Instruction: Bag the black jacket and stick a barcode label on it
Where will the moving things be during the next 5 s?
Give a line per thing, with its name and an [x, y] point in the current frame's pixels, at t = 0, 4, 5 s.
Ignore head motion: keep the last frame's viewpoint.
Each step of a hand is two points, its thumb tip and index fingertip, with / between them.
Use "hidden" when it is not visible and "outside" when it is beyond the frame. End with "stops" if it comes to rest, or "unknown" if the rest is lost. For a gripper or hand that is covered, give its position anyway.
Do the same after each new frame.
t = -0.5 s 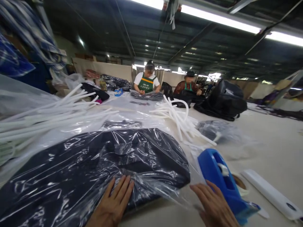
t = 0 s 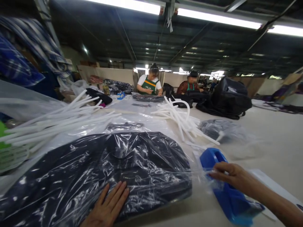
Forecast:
black jacket in clear plastic bag: [111, 173] [128, 167] [119, 174]
left hand: [112, 206]/[128, 191] [26, 186]/[18, 189] [116, 188]/[121, 184]

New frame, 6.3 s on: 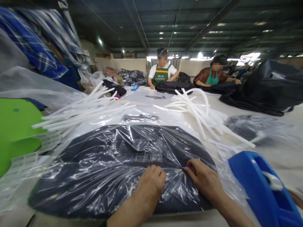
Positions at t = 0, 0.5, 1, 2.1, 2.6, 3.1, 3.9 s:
black jacket in clear plastic bag: [133, 167] [129, 165] [131, 163] [137, 157] [130, 162] [122, 168] [120, 167]
left hand: [155, 177]/[161, 180] [170, 188]/[173, 171] [171, 189]/[174, 170] [171, 188]/[174, 171] [172, 188]/[174, 172] [174, 195]/[175, 172] [178, 194]/[172, 172]
right hand: [186, 167]/[188, 169] [192, 156]/[198, 160] [232, 154]/[230, 153] unknown

